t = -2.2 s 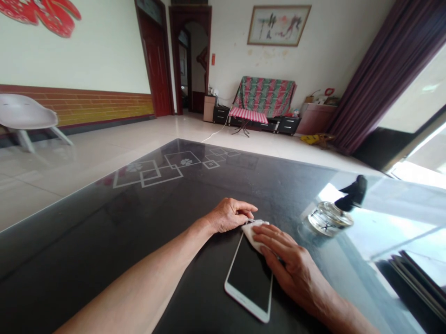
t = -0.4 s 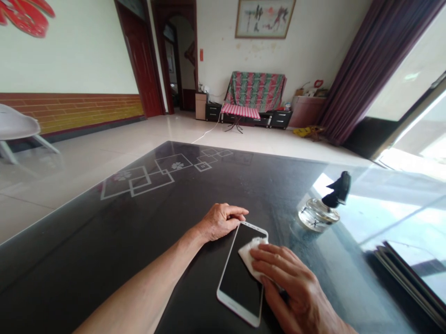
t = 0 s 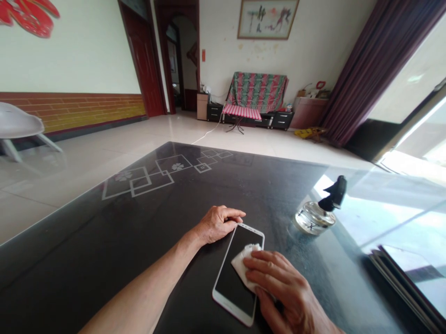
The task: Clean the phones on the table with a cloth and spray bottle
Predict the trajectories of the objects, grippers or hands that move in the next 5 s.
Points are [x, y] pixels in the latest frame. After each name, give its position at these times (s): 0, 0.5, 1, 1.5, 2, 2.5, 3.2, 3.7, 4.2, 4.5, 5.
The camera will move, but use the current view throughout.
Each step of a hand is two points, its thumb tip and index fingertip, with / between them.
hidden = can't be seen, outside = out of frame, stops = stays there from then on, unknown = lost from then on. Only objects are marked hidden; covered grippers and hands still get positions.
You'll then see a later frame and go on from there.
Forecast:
white cloth: [245, 264] [237, 294] [254, 250] [256, 246] [236, 286] [258, 235] [237, 259] [243, 230] [253, 253] [244, 277] [248, 235]
left hand: [235, 223]/[247, 216] [235, 223]/[246, 216] [235, 223]/[246, 216] [235, 223]/[247, 216] [235, 223]/[246, 216] [235, 224]/[247, 216] [235, 223]/[247, 216] [234, 218]/[247, 216] [234, 217]/[246, 217] [234, 219]/[245, 217] [223, 280]/[235, 224]
right hand: [263, 287]/[245, 281] [257, 324]/[243, 324] [269, 268]/[255, 262] [268, 265]/[254, 257] [258, 310]/[241, 309] [266, 250]/[255, 241] [253, 280]/[237, 278] [254, 243]/[241, 239] [266, 271]/[251, 264] [258, 305]/[239, 295] [257, 247]/[246, 245]

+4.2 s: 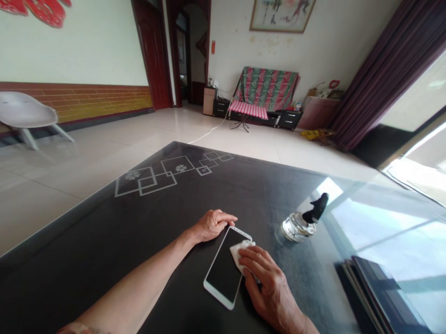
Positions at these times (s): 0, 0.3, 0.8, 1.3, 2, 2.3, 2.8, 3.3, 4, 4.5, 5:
white smartphone: [228, 266] [228, 261] [227, 264] [229, 251] [230, 227] [232, 223] [232, 223] [239, 222] [233, 222] [241, 222] [236, 221]
white cloth: [240, 253] [230, 272] [237, 238] [243, 225] [249, 222] [251, 222] [246, 222] [217, 219] [241, 217] [220, 218] [250, 222]
left hand: [227, 221]/[239, 222] [228, 222]/[238, 221] [213, 273]/[227, 228] [207, 262]/[224, 225] [213, 243]/[224, 212] [214, 236]/[223, 203] [210, 233]/[223, 202] [211, 232]/[221, 200] [209, 228]/[222, 199] stops
right hand: [249, 269]/[237, 263] [238, 294]/[224, 286] [244, 249]/[234, 247] [248, 234]/[241, 231] [250, 229]/[246, 226] [252, 228]/[248, 225] [247, 229]/[243, 226] [219, 228]/[212, 225] [244, 225]/[238, 222] [224, 229]/[216, 224] [254, 230]/[247, 227]

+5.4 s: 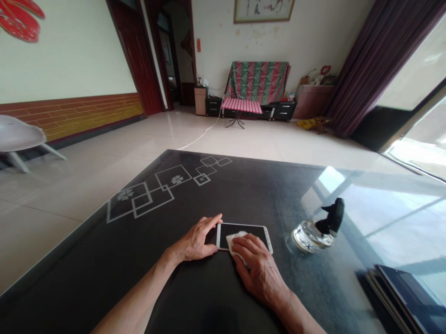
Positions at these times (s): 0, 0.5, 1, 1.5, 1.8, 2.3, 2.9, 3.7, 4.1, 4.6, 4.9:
white cloth: [234, 241] [248, 236] [260, 230] [264, 246] [261, 233] [262, 237] [262, 237] [262, 236] [264, 251] [259, 230] [264, 247]
right hand: [237, 256]/[229, 249] [253, 246]/[246, 244] [263, 236]/[258, 235] [270, 254]/[264, 255] [266, 240]/[258, 235] [264, 248]/[258, 243] [265, 242]/[257, 240] [264, 246]/[257, 243] [268, 263]/[257, 256] [263, 236]/[255, 235] [267, 258]/[257, 254]

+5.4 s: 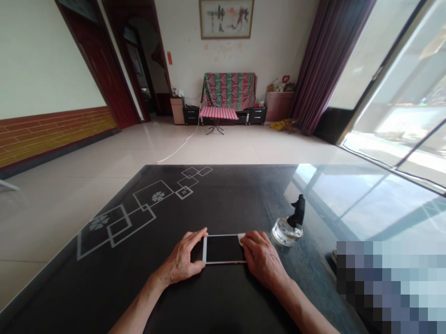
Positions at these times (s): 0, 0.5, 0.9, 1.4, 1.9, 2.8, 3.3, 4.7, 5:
white cloth: [242, 238] [242, 256] [236, 237] [243, 247] [238, 255] [251, 238] [255, 243] [244, 233] [249, 238]
right hand: [246, 244]/[239, 245] [246, 269]/[237, 269] [242, 239]/[237, 239] [247, 258]/[239, 250] [243, 267]/[231, 262] [258, 243]/[251, 238] [259, 246]/[256, 248] [252, 238]/[245, 241] [256, 245]/[248, 249]

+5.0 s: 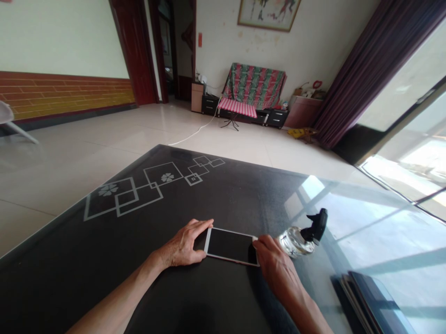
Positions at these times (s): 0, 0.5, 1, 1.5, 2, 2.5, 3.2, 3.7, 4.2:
white cloth: [255, 239] [254, 246] [237, 246] [238, 250] [219, 245] [247, 240] [223, 251] [245, 237] [235, 253]
right hand: [261, 249]/[252, 251] [259, 259]/[248, 259] [236, 264]/[222, 257] [239, 269]/[224, 264] [215, 263]/[203, 261] [251, 252]/[237, 244] [228, 266]/[216, 260] [256, 242]/[243, 238] [245, 262]/[228, 258]

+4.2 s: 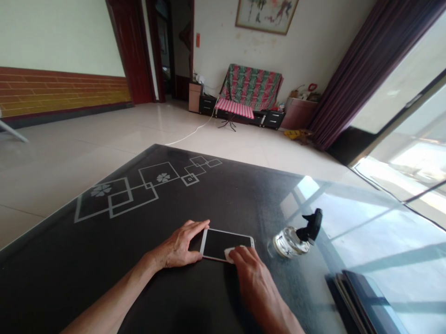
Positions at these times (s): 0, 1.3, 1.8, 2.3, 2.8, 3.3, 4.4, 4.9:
white cloth: [231, 253] [232, 230] [229, 231] [215, 259] [228, 248] [223, 243] [208, 242] [205, 232]
right hand: [241, 263]/[224, 259] [234, 237]/[224, 234] [232, 239]/[223, 236] [218, 275]/[204, 272] [236, 237]/[231, 235] [229, 254]/[220, 243] [220, 248]/[203, 244] [215, 236]/[201, 231]

